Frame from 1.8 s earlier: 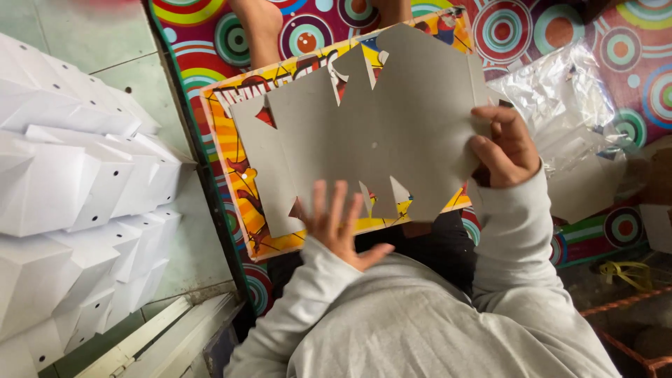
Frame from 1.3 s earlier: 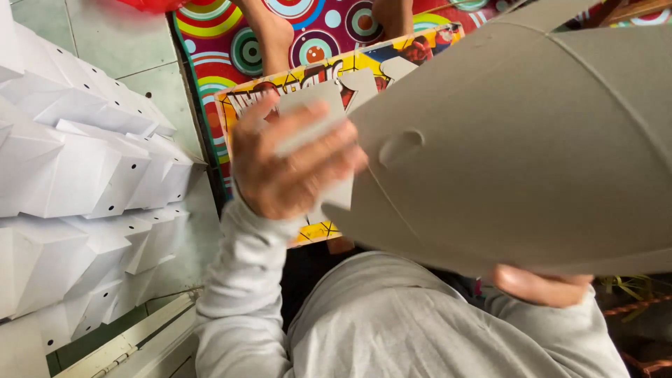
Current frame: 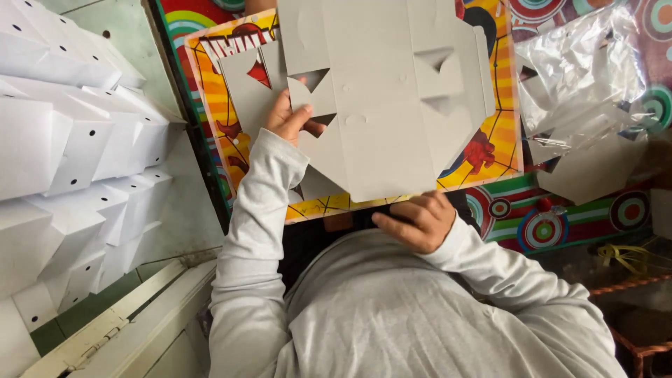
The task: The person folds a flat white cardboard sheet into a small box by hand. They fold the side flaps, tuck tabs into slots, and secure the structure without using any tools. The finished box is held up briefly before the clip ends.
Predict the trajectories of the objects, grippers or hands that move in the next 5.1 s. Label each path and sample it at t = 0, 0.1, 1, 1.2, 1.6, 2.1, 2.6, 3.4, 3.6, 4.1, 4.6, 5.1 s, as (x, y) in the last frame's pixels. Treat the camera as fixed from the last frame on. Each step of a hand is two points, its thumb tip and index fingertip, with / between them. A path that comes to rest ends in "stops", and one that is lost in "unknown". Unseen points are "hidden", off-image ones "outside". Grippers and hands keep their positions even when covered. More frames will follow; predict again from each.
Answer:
white and grey die-cut cardboard box sheet: (373, 79) (373, 77) (369, 84) (370, 86) (371, 88) (366, 81) (343, 89) (329, 131) (328, 131) (326, 116) (330, 112) (324, 118)
left hand: (309, 108)/(302, 80) (307, 108)/(299, 79) (354, 185)/(342, 184) (364, 180)/(342, 172) (360, 184)/(337, 165) (319, 167)/(300, 135) (310, 144)/(292, 117) (330, 199)/(339, 187) (335, 201)/(344, 182) (373, 175)/(357, 149) (371, 173)/(363, 143) (365, 167)/(358, 140)
right hand: (387, 224)/(377, 217) (395, 208)/(389, 203) (378, 175)/(389, 170) (375, 178)/(388, 162) (394, 182)/(411, 153) (360, 188)/(361, 168) (420, 229)/(409, 223) (410, 195)/(393, 183) (408, 185)/(396, 182) (389, 167)/(411, 127) (407, 172)/(444, 124) (396, 172)/(408, 169)

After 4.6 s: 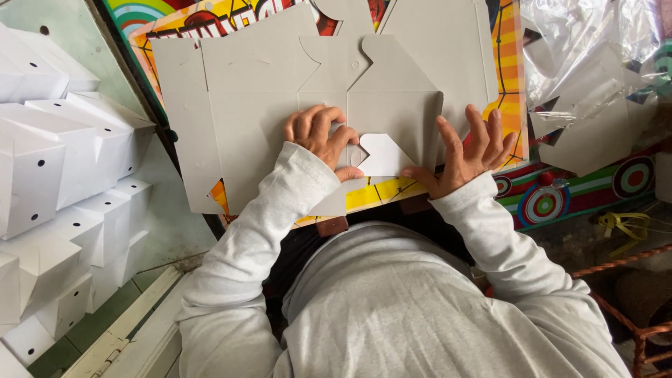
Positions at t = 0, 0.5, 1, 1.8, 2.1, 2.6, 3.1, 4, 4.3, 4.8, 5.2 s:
white and grey die-cut cardboard box sheet: (310, 110) (304, 120) (325, 124) (324, 123) (326, 120) (336, 131) (332, 117) (330, 146) (330, 140) (338, 131) (336, 128)
left hand: (362, 173)/(350, 142) (355, 174)/(344, 144) (350, 222)/(350, 199) (377, 197)/(369, 177) (375, 194)/(372, 184) (375, 229)/(367, 187) (369, 176)/(347, 138) (327, 241)/(326, 220) (315, 245)/(318, 217) (314, 237)/(321, 218) (317, 229)/(323, 215)
right hand: (401, 171)/(439, 115) (388, 170)/(401, 167) (442, 150)/(476, 142) (409, 188)/(417, 161) (406, 192)/(414, 170) (402, 178)/(397, 174) (389, 176)/(381, 169) (399, 174)/(394, 169) (393, 183)/(385, 170) (369, 208)/(366, 206) (355, 207)/(341, 197)

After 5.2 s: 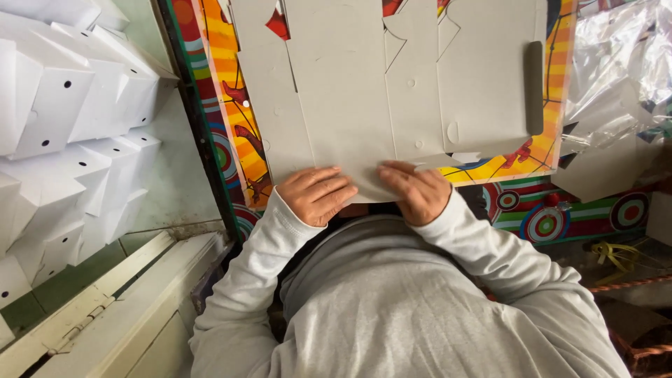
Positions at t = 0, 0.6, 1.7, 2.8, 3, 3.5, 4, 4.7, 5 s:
white and grey die-cut cardboard box sheet: (388, 100) (386, 96) (390, 97) (394, 84) (397, 84) (405, 82) (350, 106) (366, 91) (362, 77)
left hand: (350, 201)/(356, 189) (333, 161)/(308, 124) (269, 210)/(286, 187) (309, 164)/(300, 144) (323, 170)/(301, 147) (296, 188)/(260, 156) (295, 204)/(310, 191) (320, 213)/(334, 197) (326, 180)/(306, 136)
right hand: (392, 184)/(379, 172) (378, 152)/(383, 136) (390, 161)/(384, 143) (338, 168)/(332, 168) (342, 170)/(340, 176) (367, 154)/(370, 170) (469, 141)/(460, 155) (409, 198)/(405, 185) (387, 173)/(400, 128)

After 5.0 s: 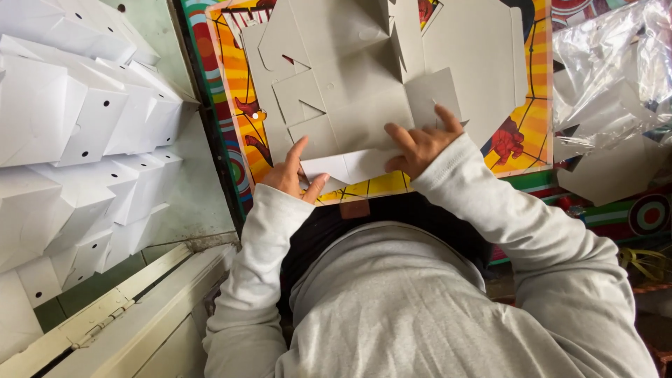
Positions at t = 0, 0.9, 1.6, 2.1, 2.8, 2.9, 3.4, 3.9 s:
white and grey die-cut cardboard box sheet: (355, 84) (356, 84) (356, 91) (356, 136) (318, 112) (317, 122) (332, 92) (315, 98)
left hand: (326, 179)/(307, 139) (396, 173)/(365, 146) (357, 217)/(319, 141) (339, 155)/(351, 136) (361, 101)/(380, 95) (345, 108)/(361, 97) (262, 150)/(268, 125) (341, 161)/(334, 133)
right hand: (384, 172)/(394, 128) (388, 180)/(381, 103) (392, 169)/(402, 148) (417, 218)/(426, 223) (357, 77)/(362, 101) (324, 86)/(322, 77) (322, 36)/(328, 13) (298, 56)/(290, 17)

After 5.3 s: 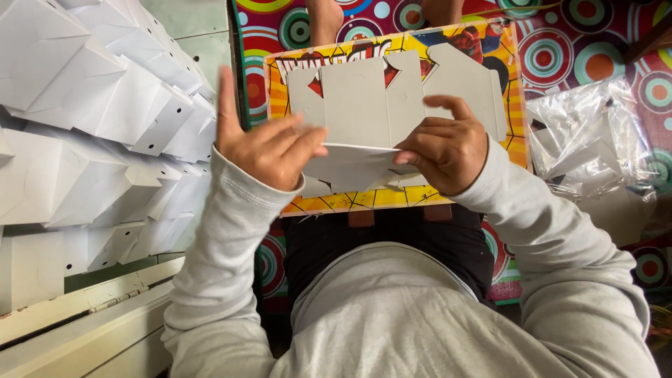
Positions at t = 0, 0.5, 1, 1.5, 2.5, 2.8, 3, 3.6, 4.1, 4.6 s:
white and grey die-cut cardboard box sheet: (352, 163) (357, 88) (357, 96) (352, 135) (372, 119) (365, 122) (366, 121) (369, 111) stops
left hand: (330, 140)/(318, 135) (297, 170)/(246, 150) (313, 141)/(270, 118) (344, 175)/(338, 180) (337, 200)/(332, 217) (338, 202)/(335, 216) (344, 203)/(341, 209) (323, 143)/(312, 115) (321, 135)/(312, 117) (361, 159)/(351, 130)
right hand: (393, 159)/(402, 150) (434, 134)/(419, 141) (400, 151)/(392, 150) (396, 194)/(414, 142) (459, 72)/(474, 45) (407, 163)/(391, 139) (391, 219)/(371, 176) (395, 152)/(402, 129) (378, 143)/(383, 119) (373, 164)/(362, 163)

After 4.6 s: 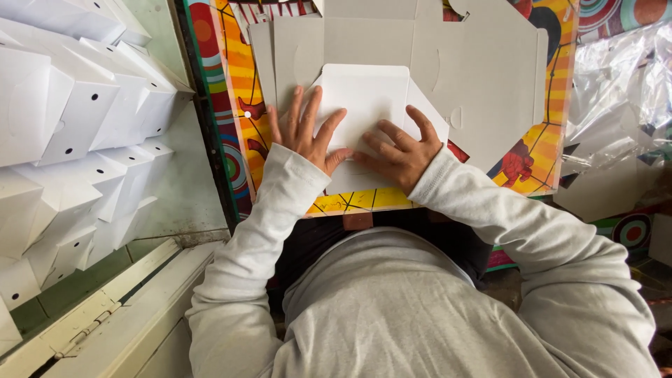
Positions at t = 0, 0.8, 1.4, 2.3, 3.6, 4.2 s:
white and grey die-cut cardboard box sheet: (365, 84) (364, 85) (361, 71) (356, 124) (374, 139) (357, 122)
left hand: (356, 151)/(344, 112) (344, 157)/(325, 104) (350, 161)/(310, 94) (296, 229)/(297, 229) (243, 194)/(236, 164) (376, 174)/(364, 132)
right hand: (372, 158)/(359, 158) (397, 156)/(379, 156) (386, 108)/(390, 61) (392, 262)/(368, 234) (400, 200)/(404, 192) (386, 175)/(383, 106)

